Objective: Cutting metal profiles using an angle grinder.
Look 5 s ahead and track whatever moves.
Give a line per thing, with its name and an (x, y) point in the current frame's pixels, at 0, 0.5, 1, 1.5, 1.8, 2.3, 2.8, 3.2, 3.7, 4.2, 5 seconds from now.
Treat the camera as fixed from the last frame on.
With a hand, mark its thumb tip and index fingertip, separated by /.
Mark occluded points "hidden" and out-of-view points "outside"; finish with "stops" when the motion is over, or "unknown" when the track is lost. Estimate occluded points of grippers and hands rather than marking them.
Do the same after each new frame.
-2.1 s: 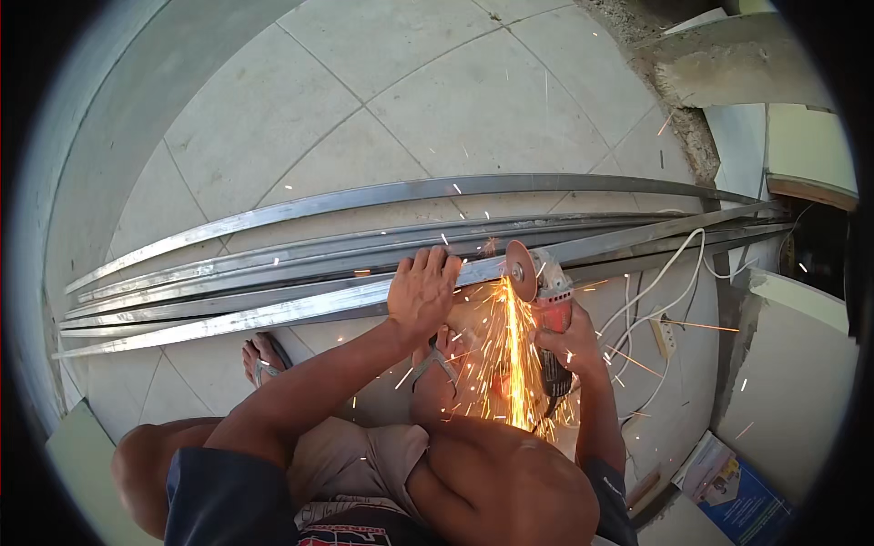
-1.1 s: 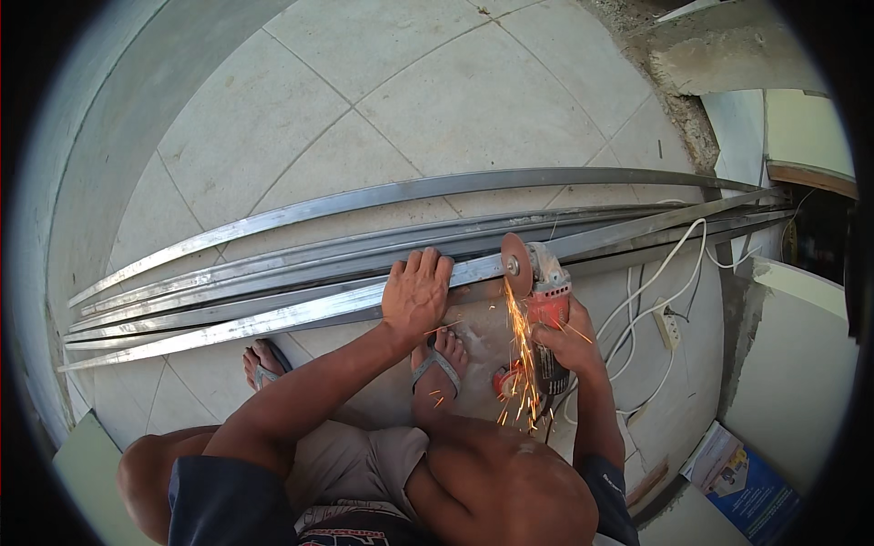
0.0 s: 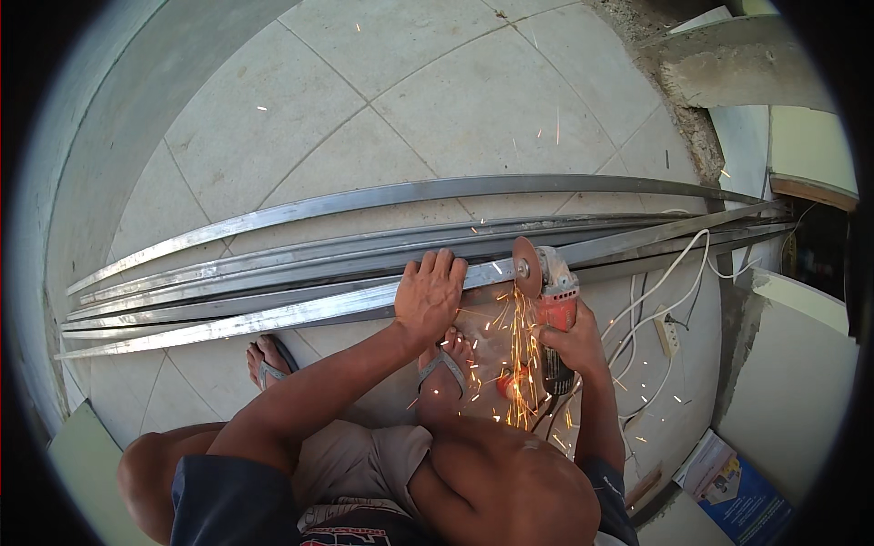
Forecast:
red angle grinder: (556, 311) (560, 319) (565, 324) (558, 326) (548, 331) (549, 326) (551, 325) (561, 331) (552, 323) stops
left hand: (462, 286)/(457, 272) (458, 300)/(448, 268) (447, 296)/(449, 260) (468, 302)/(450, 271) (470, 300)/(458, 271) stops
right hand: (539, 332)/(548, 303) (542, 338)/(551, 312) (549, 344)/(559, 310) (542, 348)/(553, 308) (532, 352)/(547, 312) (534, 344)/(544, 311) (529, 344)/(545, 311) (542, 351)/(554, 319) (534, 343)/(547, 309) stops

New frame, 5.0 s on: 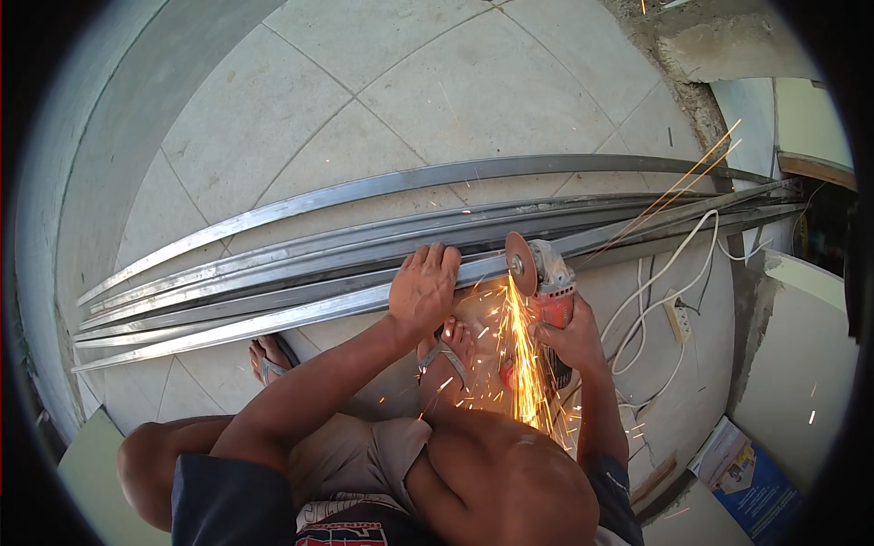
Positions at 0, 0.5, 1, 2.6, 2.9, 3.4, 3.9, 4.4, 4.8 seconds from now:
red angle grinder: (552, 306) (552, 309) (549, 300) (558, 308) (578, 314) (566, 317) stops
long rectangular metal profile: (366, 299) (367, 292) (362, 292) (337, 288) (363, 285) (361, 277) (354, 261) (354, 270) (352, 255)
left hand: (467, 290)/(449, 263) (468, 290)/(448, 263) (467, 290)/(446, 264) (344, 306)/(341, 278) (358, 303)/(349, 270) (359, 299)/(346, 264) (364, 296)/(339, 266) (370, 287)/(341, 262) (359, 270)/(334, 249)
right hand: (532, 327)/(545, 294) (533, 331)/(545, 295) (528, 321)/(540, 287) (552, 336)/(562, 319) (557, 334)/(570, 305) (545, 337)/(560, 301) (547, 338)/(564, 298) (547, 339)/(566, 301) (545, 337)/(559, 302)

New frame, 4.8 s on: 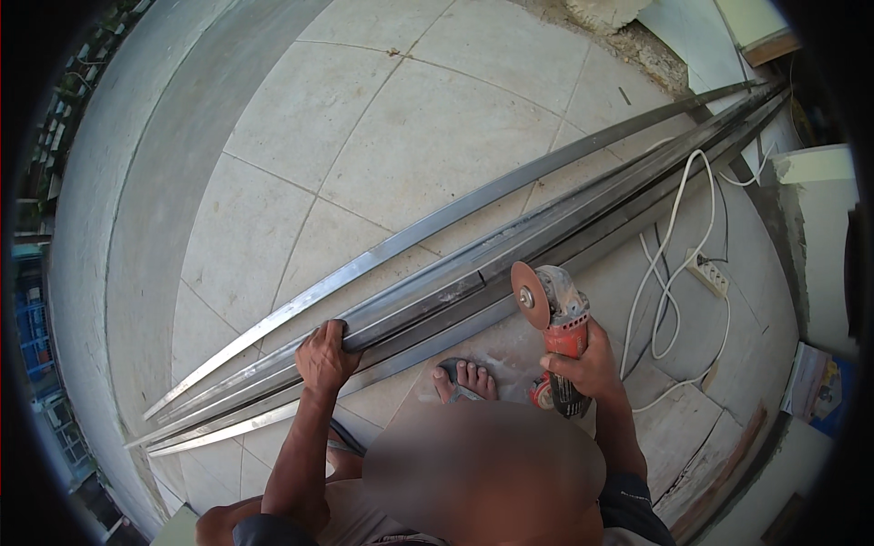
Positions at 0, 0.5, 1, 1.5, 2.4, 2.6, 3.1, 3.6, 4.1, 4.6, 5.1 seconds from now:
red angle grinder: (565, 333) (557, 333) (555, 326) (557, 324) (557, 319) (560, 318) (557, 314) (556, 311) (558, 312) (557, 317) (558, 324)
long rectangular metal profile: (359, 334) (373, 354) (376, 352) (377, 353) (381, 356) (383, 356) (383, 356) (382, 358) (385, 357) stops
left hand: (370, 344)/(342, 333) (396, 370)/(357, 359) (392, 366)/(360, 353) (395, 366)/(361, 354) (402, 368)/(366, 355) (403, 368)/(368, 355) (404, 368)/(368, 356) (404, 368)/(368, 358) (406, 370)/(371, 357) (405, 369)/(372, 357) (402, 376)/(374, 360)
right hand: (545, 361)/(556, 321) (543, 362)/(551, 314) (543, 355)/(549, 310) (543, 352)/(548, 309) (544, 347)/(549, 309) (543, 348)/(550, 309) (542, 342)/(547, 306) (542, 340)/(544, 301) (545, 342)/(548, 303) (544, 346)/(549, 305) (545, 353)/(552, 313)

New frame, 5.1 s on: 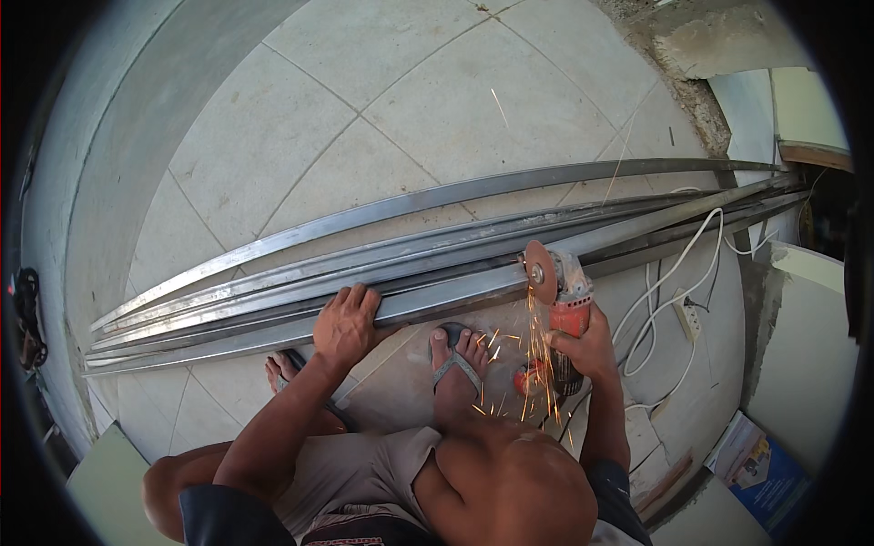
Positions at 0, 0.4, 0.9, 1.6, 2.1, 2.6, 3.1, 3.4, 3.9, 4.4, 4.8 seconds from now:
red angle grinder: (568, 314) (574, 328) (564, 335) (568, 342) (578, 354) (594, 333) (588, 330) (583, 350) (609, 431) (573, 448) (575, 450)
long rectangular metal profile: (389, 308) (389, 311) (385, 312) (390, 330) (393, 327) (383, 325) (383, 325) (383, 325) (393, 321) (363, 320) (365, 327)
left hand: (396, 328)/(371, 304) (384, 331)/(367, 309) (386, 331)/(365, 311) (396, 341)/(375, 321) (395, 341)/(383, 313) (545, 403)/(514, 362) (545, 397)/(523, 355) (518, 405)/(527, 375) (419, 327)/(413, 306) (381, 344)/(388, 299) (399, 344)/(397, 298)
right hand: (551, 337)/(563, 302) (554, 349)/(569, 310) (543, 357)/(561, 318) (547, 362)/(565, 326) (557, 375)/(571, 343) (592, 352)/(581, 321) (612, 349)/(586, 322) (566, 355)/(578, 345) (606, 424)/(603, 424) (582, 441)/(570, 446) (585, 435)/(574, 439)

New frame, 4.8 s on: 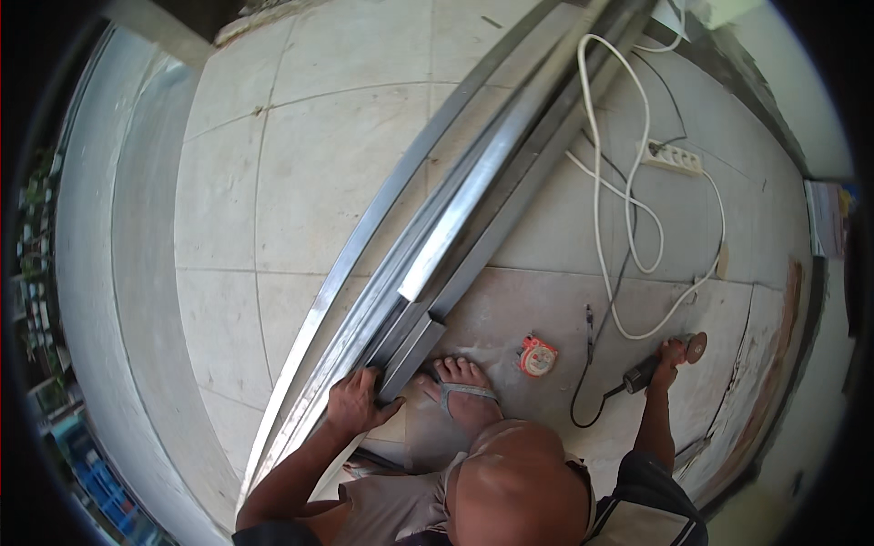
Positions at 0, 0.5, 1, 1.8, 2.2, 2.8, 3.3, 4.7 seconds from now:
long rectangular metal profile: (371, 407) (372, 409) (349, 439) (299, 503) (289, 500) (338, 492) (439, 419) (461, 388)
left hand: (402, 403)/(374, 374) (387, 409)/(369, 385) (267, 498)/(261, 499) (304, 510)/(282, 519) (290, 509)/(279, 509) (321, 507)/(312, 509) (422, 457)/(392, 452) (442, 414)/(418, 405)
right hand: (663, 342)/(659, 348) (645, 329)/(662, 326) (399, 415)/(371, 405) (382, 419)/(351, 388) (381, 373)/(333, 378) (502, 337)/(448, 302) (594, 234)/(586, 214) (659, 332)/(655, 337)

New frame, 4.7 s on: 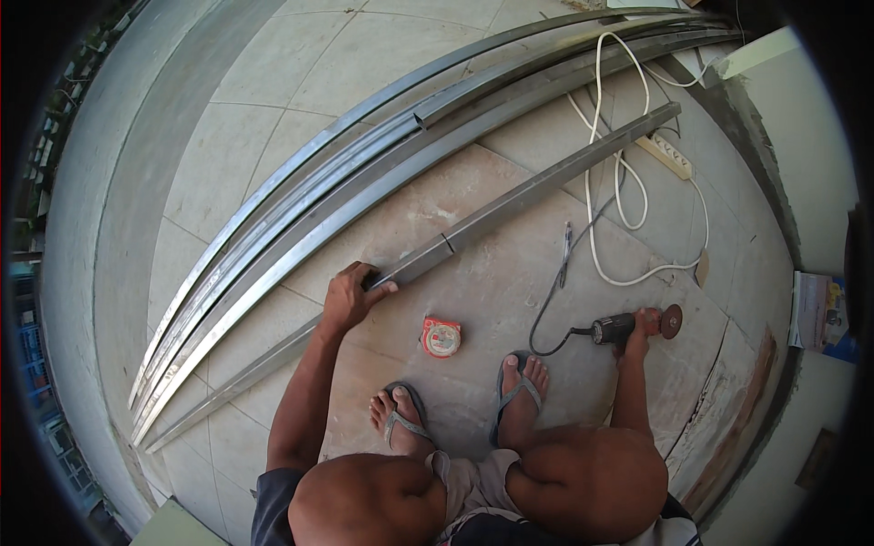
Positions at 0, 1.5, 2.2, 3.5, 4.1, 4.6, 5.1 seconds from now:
red angle grinder: (636, 325) (519, 302) (578, 310) (547, 304) (543, 310) (557, 325) (551, 322)
long rectangular metal profile: (430, 255) (397, 263) (397, 263) (428, 264) (477, 270) (497, 273) (495, 272)
left hand: (396, 288)/(374, 278) (543, 373)/(536, 333) (576, 389)/(572, 353) (360, 328)/(331, 310) (399, 335)/(380, 319) (423, 332)/(404, 310) (421, 329)/(407, 307)
right hand: (636, 314)/(630, 323) (552, 289)/(509, 276) (588, 309)/(576, 300) (539, 332)/(543, 304) (526, 334)/(534, 313) (537, 343)/(545, 333) (530, 340)/(538, 333)

